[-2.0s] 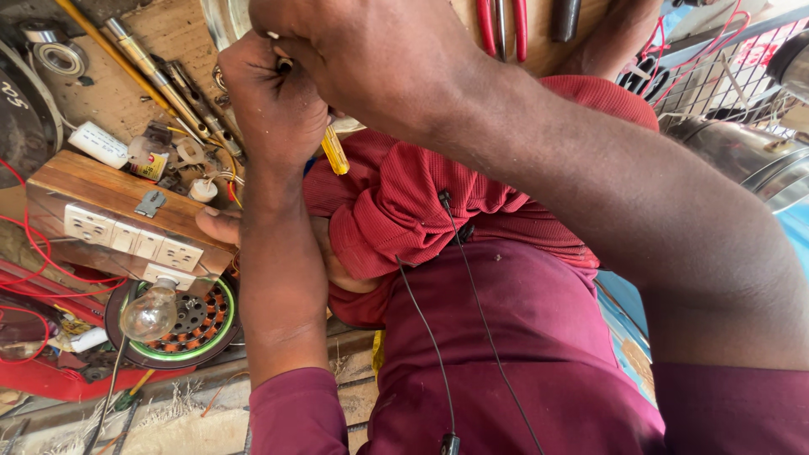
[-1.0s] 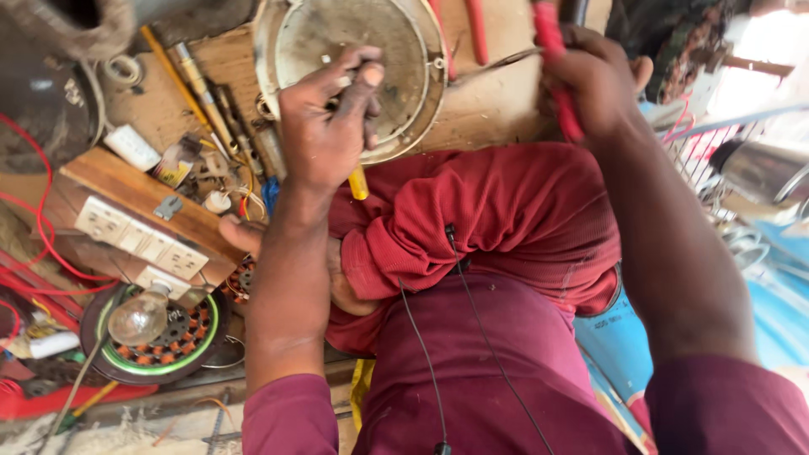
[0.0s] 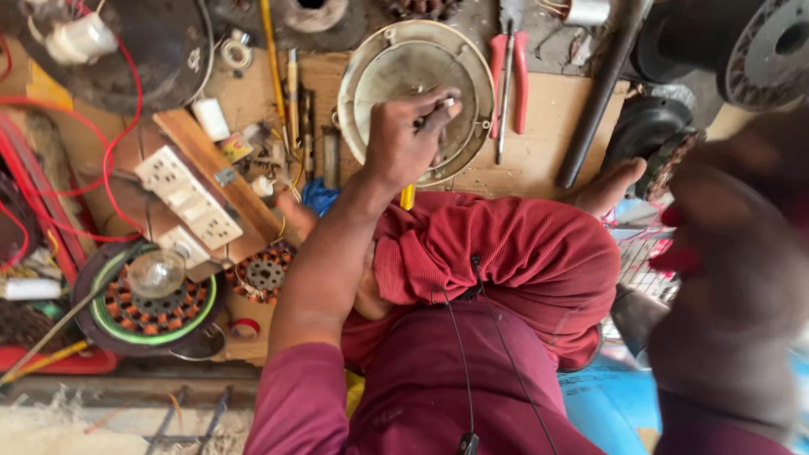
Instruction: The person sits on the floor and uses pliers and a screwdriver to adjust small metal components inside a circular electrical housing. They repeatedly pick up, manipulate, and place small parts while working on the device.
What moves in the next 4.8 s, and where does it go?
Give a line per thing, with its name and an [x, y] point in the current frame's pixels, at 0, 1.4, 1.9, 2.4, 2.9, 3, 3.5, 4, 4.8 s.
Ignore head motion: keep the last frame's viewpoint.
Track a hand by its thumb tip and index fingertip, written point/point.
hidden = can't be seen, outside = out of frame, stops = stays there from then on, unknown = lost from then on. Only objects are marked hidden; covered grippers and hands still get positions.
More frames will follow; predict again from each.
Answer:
red-handled combination pliers: [676, 240] [473, 57] [468, 61] [464, 61] [465, 59] [463, 60] [526, 87] [529, 190] [576, 71]
yellow-handled screwdriver: [408, 193] [420, 195] [423, 197] [425, 198] [425, 198] [424, 198] [412, 191] [403, 231] [418, 188]
left hand: [453, 118]/[456, 99] [451, 125]/[455, 134] [456, 127]/[451, 139] [457, 130]/[449, 145] [460, 130]/[449, 145] [458, 131]/[448, 146] [462, 112]/[464, 100] [455, 109]/[450, 108] [451, 110]/[457, 108]
right hand: [527, 203]/[544, 140] [457, 129]/[452, 112] [459, 130]/[450, 114] [459, 131]/[449, 117] [460, 131]/[449, 118] [461, 134]/[450, 122] [531, 175]/[542, 74] [518, 211]/[520, 155] [473, 110]/[489, 62]

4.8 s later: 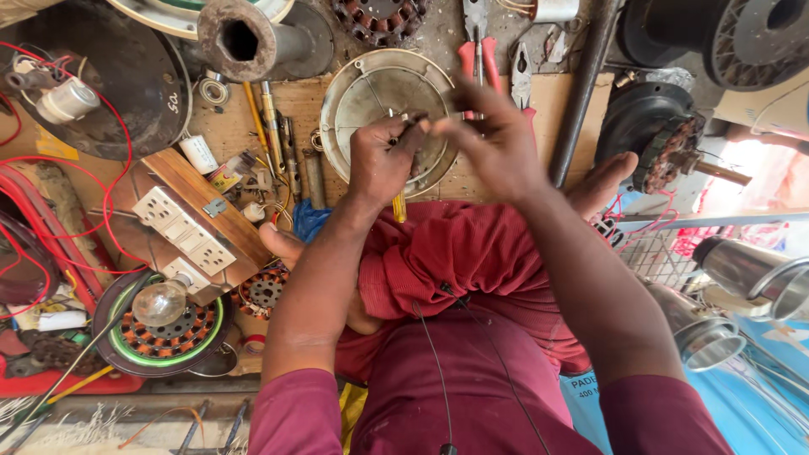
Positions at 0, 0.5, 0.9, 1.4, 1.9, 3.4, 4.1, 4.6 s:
red-handled combination pliers: [522, 99] [522, 99] [522, 99] [522, 99] [522, 99] [579, 113] [537, 85] [522, 105]
yellow-handled screwdriver: [398, 205] [403, 187] [418, 173] [415, 176] [418, 178] [400, 201] [393, 204] [389, 207]
left hand: [423, 127]/[429, 124] [438, 156]/[410, 88] [424, 159]/[407, 80] [425, 160]/[401, 82] [424, 164]/[402, 86] [423, 111]/[427, 102] [433, 131]/[432, 115] [414, 123]/[422, 112]
right hand: [439, 128]/[452, 79] [441, 90]/[439, 80] [430, 99]/[430, 85] [426, 100]/[424, 80] [425, 100]/[424, 82] [573, 176]/[576, 82] [520, 199]/[529, 117] [505, 146]/[545, 91]

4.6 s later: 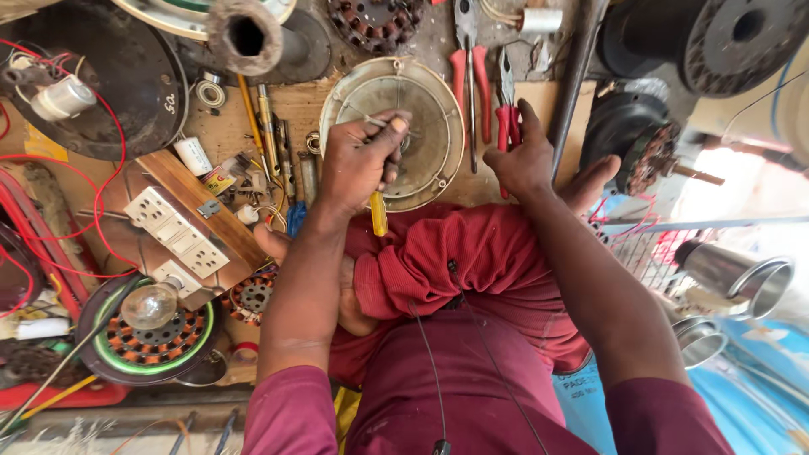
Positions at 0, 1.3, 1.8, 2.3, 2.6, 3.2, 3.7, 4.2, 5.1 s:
red-handled combination pliers: [507, 111] [487, 106] stops
yellow-handled screwdriver: [378, 210] [381, 184] [392, 130] [397, 122] [406, 185] [396, 168] [395, 200] [391, 207] [382, 223]
small thin tool with amber handle: hidden [508, 104] [479, 108] [455, 112] [442, 114] [437, 171] [423, 121] [406, 132] hidden
round cream metal housing: [392, 133] [392, 133] [394, 128] [373, 126] [368, 137] stops
left hand: [402, 127]/[410, 116] [379, 104]/[378, 80] [350, 91]/[351, 92] [330, 97]/[347, 102] [381, 143]/[371, 116] [404, 153]/[339, 103] [381, 135]/[372, 110] [374, 141]/[377, 111] [403, 142]/[409, 129]
right hand: [491, 151]/[528, 98] [511, 58]/[505, 65] [447, 88]/[452, 100] [433, 99]/[433, 112] [424, 119]/[430, 123] [410, 187]/[416, 171] [446, 128]/[448, 116] [415, 135]/[415, 128] [441, 164]/[435, 130]

